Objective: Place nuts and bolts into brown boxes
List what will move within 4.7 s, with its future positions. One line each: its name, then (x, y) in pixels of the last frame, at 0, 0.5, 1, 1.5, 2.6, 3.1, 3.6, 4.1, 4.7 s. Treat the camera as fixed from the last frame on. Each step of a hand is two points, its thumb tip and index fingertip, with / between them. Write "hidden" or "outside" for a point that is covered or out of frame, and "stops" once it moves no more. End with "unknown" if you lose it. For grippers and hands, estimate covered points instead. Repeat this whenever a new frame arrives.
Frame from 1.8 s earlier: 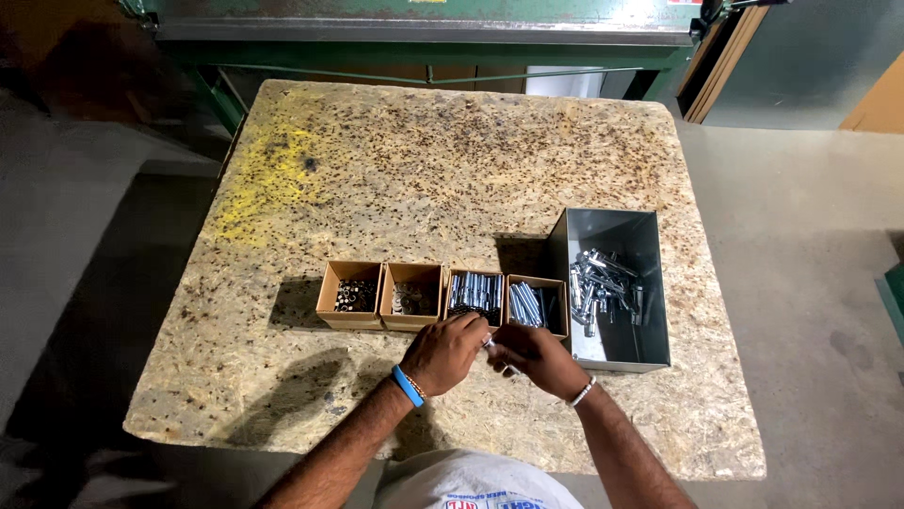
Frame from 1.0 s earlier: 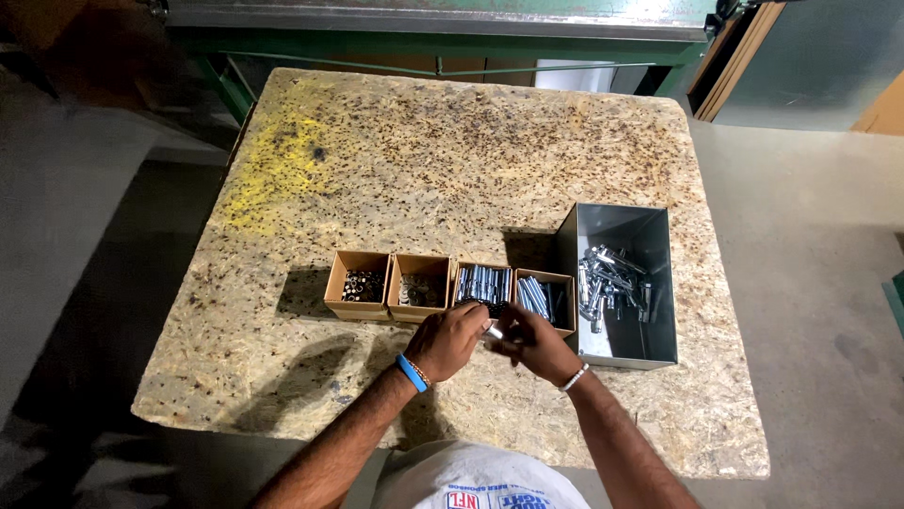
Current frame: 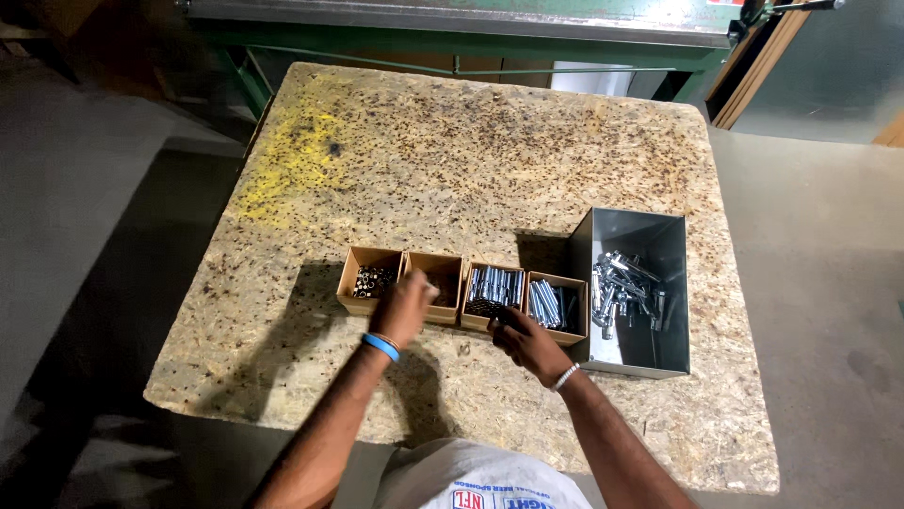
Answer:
silver anchor bolt: (497, 317) (507, 296) (517, 282) (515, 279) (518, 306) (508, 321) (570, 314) (560, 295) hidden
silver metal sleeve: hidden hidden hidden hidden hidden (503, 317) (512, 285) (505, 286) hidden
left hand: (433, 289)/(429, 295) (414, 289)/(407, 278) (467, 356)/(464, 345) (469, 353)/(459, 351) (458, 352)/(459, 349) (495, 328)/(496, 323) (503, 286)/(502, 292) (516, 300)/(507, 284) (515, 324)/(507, 327)
right hand: (500, 324)/(491, 316) (506, 298)/(499, 292) (513, 290)/(518, 283) (519, 285)/(523, 284) (516, 317)/(508, 307) (511, 330)/(504, 319) (563, 321)/(564, 313) (552, 301)/(555, 291) (619, 327)/(613, 325)

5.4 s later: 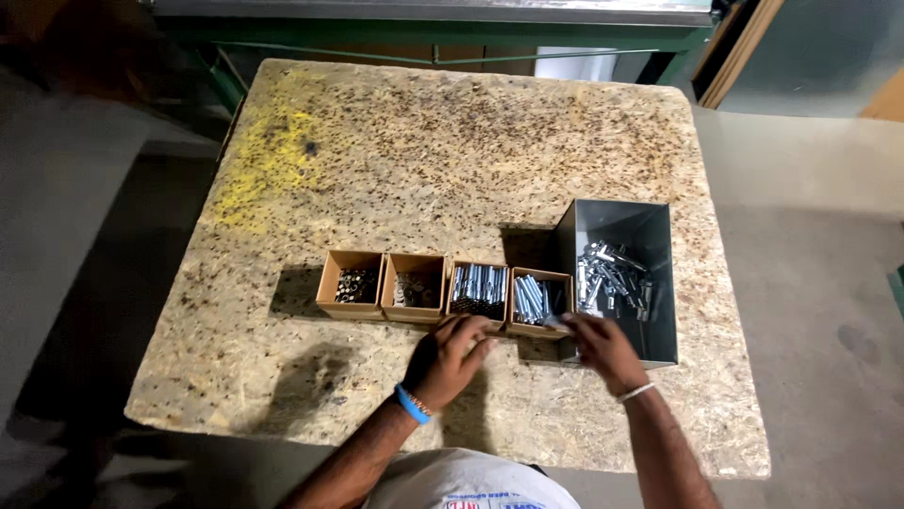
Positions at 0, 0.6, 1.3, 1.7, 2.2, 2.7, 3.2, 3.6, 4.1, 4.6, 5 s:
silver anchor bolt: (559, 325) (492, 349) (475, 342) (467, 331) (456, 308) (438, 302) (478, 335) (504, 333) (548, 317) (550, 296) hidden
silver metal sleeve: hidden hidden hidden hidden hidden (433, 298) (466, 325) (490, 301) (496, 280) hidden hidden
left hand: (490, 339)/(488, 326) (480, 344)/(480, 353) (459, 331)/(460, 348) (455, 323)/(450, 341) (393, 291)/(389, 290) (406, 298)/(403, 298) (473, 326)/(469, 316) (495, 290)/(493, 277) (499, 281)/(493, 275) (480, 284)/(479, 291) (473, 325)/(470, 338)
right hand: (573, 316)/(565, 320) (492, 366)/(491, 346) (474, 364)/(475, 327) (466, 345)/(467, 331) (448, 315)/(452, 301) (445, 309)/(437, 297) (480, 354)/(478, 333) (496, 340)/(501, 336) (543, 330)/(547, 326) (556, 296)/(552, 287) (651, 311)/(649, 309)

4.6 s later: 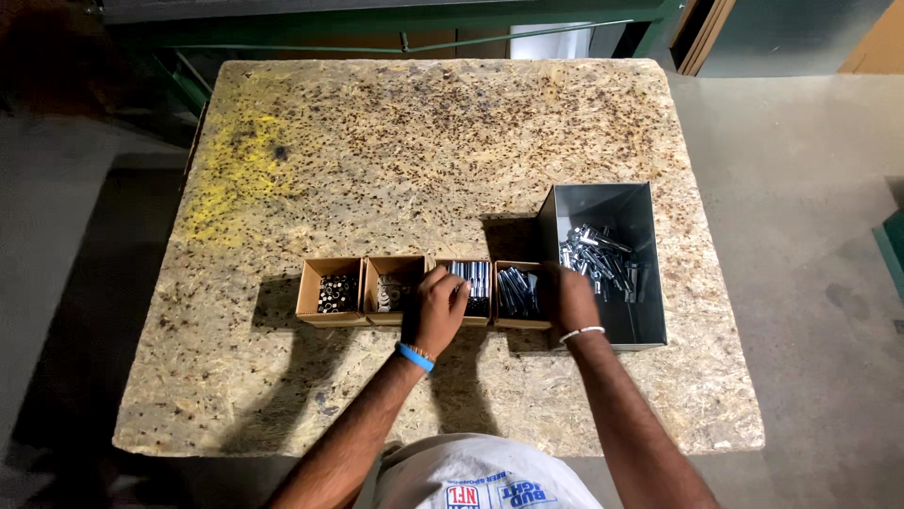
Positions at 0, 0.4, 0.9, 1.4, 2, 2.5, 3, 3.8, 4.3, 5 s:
silver anchor bolt: hidden hidden hidden (602, 284) (498, 359) (469, 357) (449, 339) (414, 295) (421, 321) (476, 338)
silver metal sleeve: hidden hidden hidden hidden hidden hidden hidden hidden (418, 315) (459, 289)
left hand: (463, 282)/(463, 288) (459, 325)/(457, 337) (464, 341)/(461, 346) (471, 345)/(472, 345) (496, 376)/(499, 364) (465, 352)/(460, 357) (439, 314)/(432, 335) (353, 287)/(348, 288) (407, 322)/(407, 318) (465, 284)/(460, 267)
right hand: (543, 284)/(538, 275) (639, 291)/(638, 289) (601, 284)/(597, 270) (603, 277)/(604, 261) (500, 394)/(496, 320) (463, 374)/(470, 360) (456, 348)/(444, 337) (420, 308)/(416, 293) (426, 330)/(419, 314) (480, 346)/(481, 333)

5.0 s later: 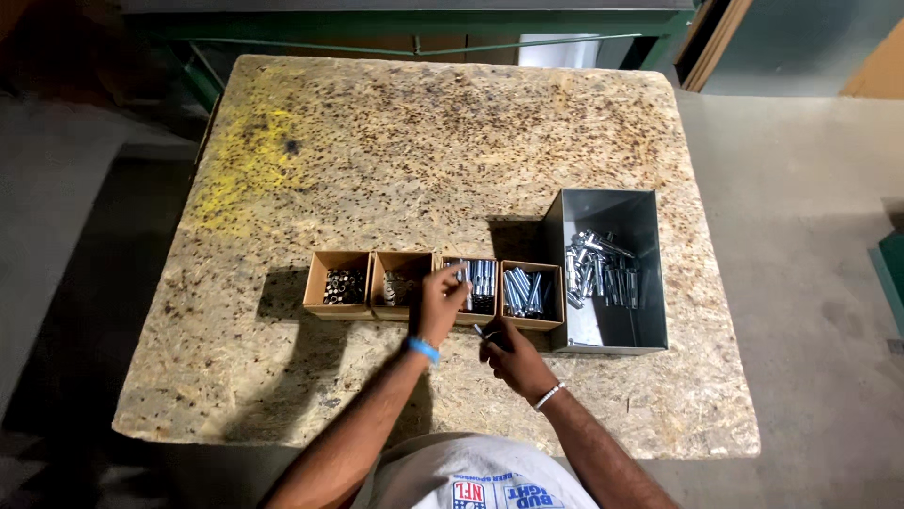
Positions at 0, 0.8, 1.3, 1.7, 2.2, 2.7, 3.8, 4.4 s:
silver anchor bolt: (482, 335) (543, 288) (526, 291) (532, 300) (527, 287) stops
silver anchor bolt: hidden hidden hidden hidden hidden hidden (495, 341) (455, 322)
left hand: (471, 282)/(466, 265) (460, 274)/(462, 278) (469, 312)/(469, 315) (471, 320)/(472, 321) (473, 325)/(474, 327) (475, 330)/(477, 331) (480, 343)/(487, 333) (448, 309)/(443, 328)
right hand: (484, 344)/(485, 332) (540, 298)/(545, 287) (538, 291)/(528, 292) (543, 300)/(535, 287) (595, 280)/(587, 273) (586, 274)/(605, 268) (496, 338)/(488, 347) (453, 324)/(451, 333)

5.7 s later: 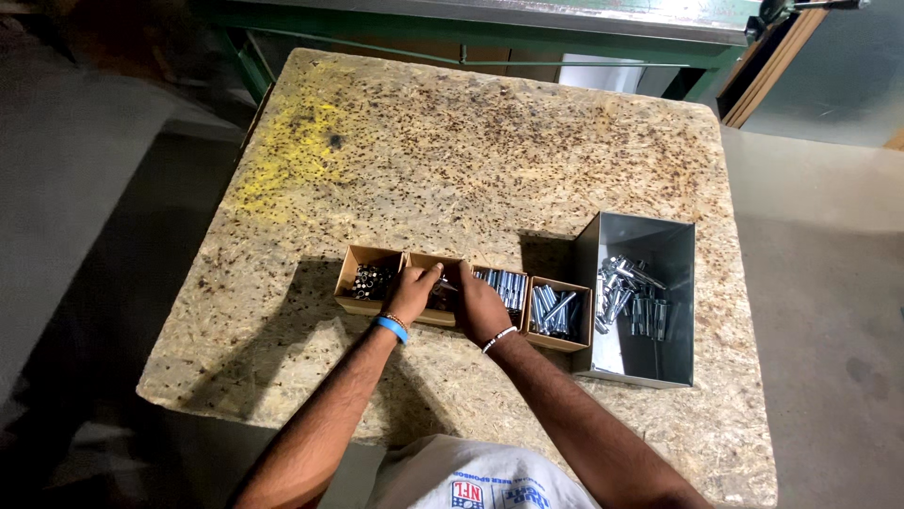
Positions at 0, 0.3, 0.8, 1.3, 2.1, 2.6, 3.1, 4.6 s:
silver anchor bolt: (448, 284) (444, 283) (441, 286) (441, 282) (460, 290) (462, 319) (501, 346) hidden
silver metal sleeve: hidden hidden hidden hidden hidden (459, 316) (483, 304) hidden
left hand: (440, 269)/(432, 296) (436, 268)/(430, 293) (436, 272)/(430, 288) (435, 271)/(432, 282) (368, 280)/(372, 275) (438, 299)/(438, 306) (491, 291)/(478, 288) (486, 336)/(487, 340)
right hand: (450, 300)/(455, 274) (448, 298)/(452, 276) (450, 295)/(448, 281) (450, 292)/(449, 284) (459, 300)/(460, 271) (459, 324)/(457, 311) (504, 356)/(508, 347) (640, 315)/(643, 309)

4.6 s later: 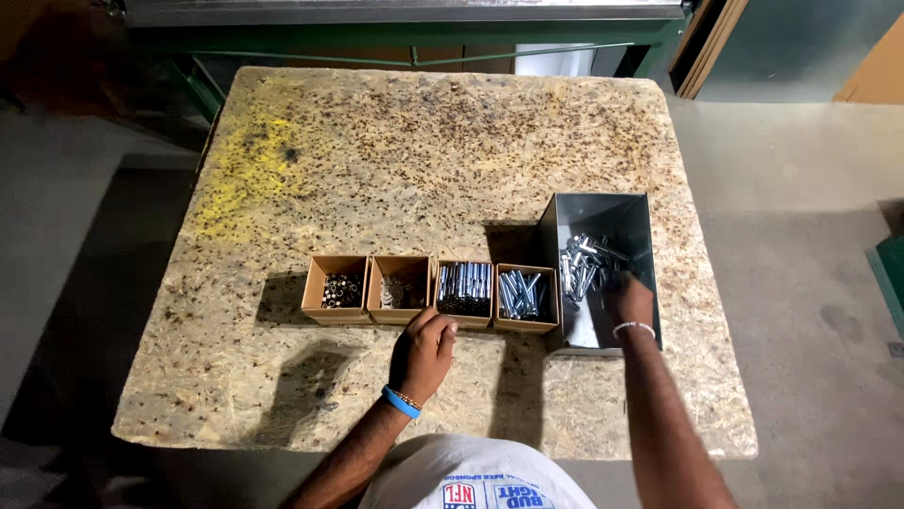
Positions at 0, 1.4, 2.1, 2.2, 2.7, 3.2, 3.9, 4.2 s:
silver anchor bolt: hidden (593, 293) (483, 333) (478, 341) (444, 321) (422, 300) (410, 288) (403, 288)
left hand: (452, 325)/(454, 329) (438, 331)/(441, 333) (457, 327)/(461, 321) (454, 331)/(459, 321) (428, 318)/(435, 317) (407, 286)/(402, 309) (399, 277)/(398, 302) (395, 282)/(390, 298)
right hand: (605, 286)/(609, 280) (586, 295)/(592, 306) (500, 323)/(493, 332) (487, 325)/(480, 340) (449, 324)/(443, 324) (420, 313)/(419, 297) (417, 300)/(414, 281) (410, 300)/(408, 288)

